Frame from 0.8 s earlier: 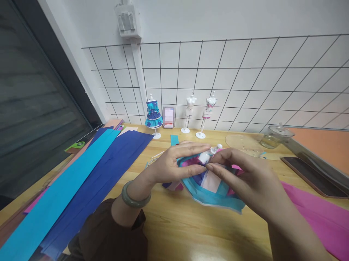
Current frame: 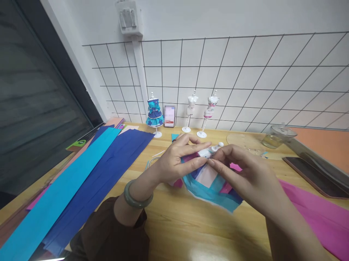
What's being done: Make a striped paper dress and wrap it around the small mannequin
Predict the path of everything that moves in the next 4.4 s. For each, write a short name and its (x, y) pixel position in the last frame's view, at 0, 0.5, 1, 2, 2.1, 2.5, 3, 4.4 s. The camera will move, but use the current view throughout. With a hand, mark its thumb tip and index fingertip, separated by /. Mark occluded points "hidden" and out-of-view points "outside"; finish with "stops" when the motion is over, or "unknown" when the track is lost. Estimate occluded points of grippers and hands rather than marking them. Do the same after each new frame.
left hand: (206, 161)/(217, 145) (205, 162)/(212, 140) (203, 154)/(207, 143) (204, 154)/(210, 144) (204, 154)/(210, 144) (205, 154)/(211, 144) (205, 156)/(212, 145) (205, 152)/(207, 142)
right hand: (211, 160)/(216, 167) (211, 160)/(212, 161) (211, 160)/(210, 155) (214, 161)/(210, 161) (213, 160)/(211, 162) (214, 160)/(212, 162) (214, 158)/(214, 160) (214, 163)/(209, 163)

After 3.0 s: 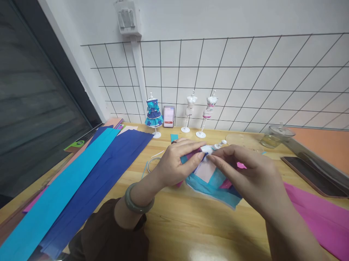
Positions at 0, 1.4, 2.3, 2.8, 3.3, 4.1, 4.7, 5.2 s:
striped paper dress piece with turquoise hem: (208, 179) (206, 179) (203, 170) (202, 170) (203, 171) (205, 174) (204, 173) (202, 171)
small white mannequin with long striped skirt: (202, 157) (200, 156) (200, 156) (199, 155) (200, 156) (200, 156) (195, 156) (191, 155)
left hand: (203, 156)/(211, 146) (204, 152)/(206, 143) (205, 155)/(205, 144) (204, 154)/(205, 143) (205, 154)/(207, 143) (208, 157)/(206, 145) (202, 154)/(198, 143) (195, 149)/(193, 140)
right hand: (213, 158)/(213, 161) (213, 163)/(208, 163) (214, 158)/(212, 162) (214, 159)/(210, 159) (212, 159)/(210, 157) (212, 156)/(213, 158) (207, 163)/(211, 157) (233, 146)/(214, 159)

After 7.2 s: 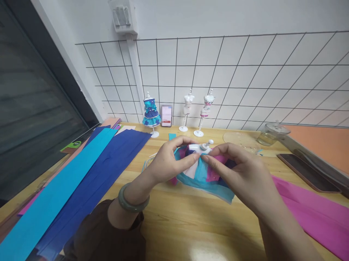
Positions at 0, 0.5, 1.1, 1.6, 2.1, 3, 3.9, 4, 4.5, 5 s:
left hand: (201, 155)/(199, 145) (200, 155)/(194, 143) (198, 154)/(194, 139) (198, 156)/(195, 146) (198, 158)/(196, 148) (198, 156)/(196, 146) (200, 157)/(197, 145) stops
right hand: (205, 158)/(210, 162) (209, 156)/(209, 155) (205, 160)/(204, 164) (205, 161)/(203, 166) (203, 160)/(204, 161) (204, 160)/(204, 161) (203, 162)/(199, 164) (203, 162)/(199, 163) (204, 162)/(202, 165) (202, 158)/(206, 158)

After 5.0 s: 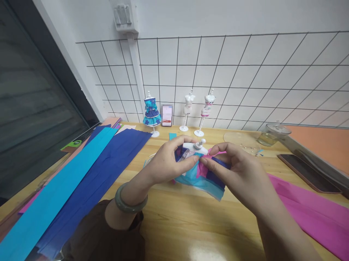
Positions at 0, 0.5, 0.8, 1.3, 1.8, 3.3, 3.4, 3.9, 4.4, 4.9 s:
striped paper dress piece with turquoise hem: (197, 175) (197, 175) (196, 173) (191, 175) (187, 187) (162, 192) (164, 191) (183, 183) (192, 174) (189, 159)
small white mannequin with long striped skirt: (190, 157) (188, 158) (189, 158) (185, 162) (186, 178) (174, 188) (176, 187) (183, 178) (185, 179) (182, 176)
left hand: (201, 159)/(200, 145) (200, 154)/(196, 142) (200, 156)/(197, 135) (194, 158)/(192, 143) (188, 162)/(191, 150) (160, 180)/(181, 155) (163, 177)/(185, 143) (178, 165)/(191, 143) (192, 155)/(193, 142) (189, 142)/(188, 138)
right hand: (203, 158)/(207, 158) (204, 162)/(207, 156) (205, 161)/(203, 160) (202, 164)/(198, 169) (198, 168)/(194, 170) (186, 185)/(182, 189) (186, 179)/(183, 182) (193, 166)/(187, 167) (196, 170)/(192, 164) (195, 163)/(196, 144)

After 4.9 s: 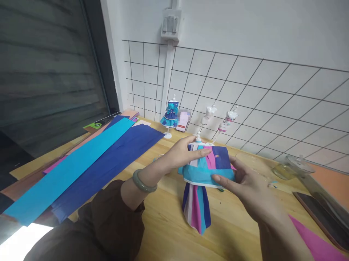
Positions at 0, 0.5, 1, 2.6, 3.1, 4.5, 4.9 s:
striped paper dress piece with turquoise hem: (206, 167) (200, 159) (198, 158) (201, 164) (211, 183) (206, 196) (205, 196)
small white mannequin with long striped skirt: (197, 181) (191, 175) (191, 173) hidden (199, 187) (204, 190) (205, 192)
left hand: (212, 151)/(208, 147) (200, 138)/(196, 142) (198, 138)/(193, 139) unknown
right hand: (213, 172)/(214, 155) (206, 169)/(205, 161) (207, 167)/(209, 168) (225, 171)/(213, 174) (220, 168)/(214, 165) (220, 179)/(216, 177) (219, 181)/(217, 180)

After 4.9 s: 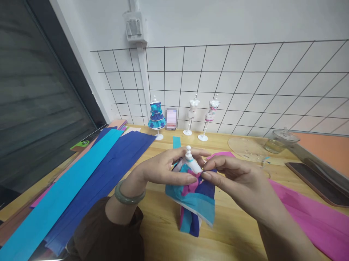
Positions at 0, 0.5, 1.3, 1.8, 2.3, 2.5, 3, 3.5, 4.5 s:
striped paper dress piece with turquoise hem: (191, 193) (194, 185) (193, 176) stops
left hand: (195, 184)/(212, 154) (206, 181)/(204, 134) (195, 164)/(201, 143) (196, 168)/(200, 141) (196, 165)/(202, 141) (198, 164)/(203, 143) (199, 166)/(205, 142) (204, 172)/(208, 145) (200, 167)/(209, 145)
right hand: (203, 174)/(202, 174) (203, 173)/(202, 174) (206, 164)/(211, 154) (207, 164)/(207, 150) (208, 165)/(208, 151) (208, 164)/(210, 149) stops

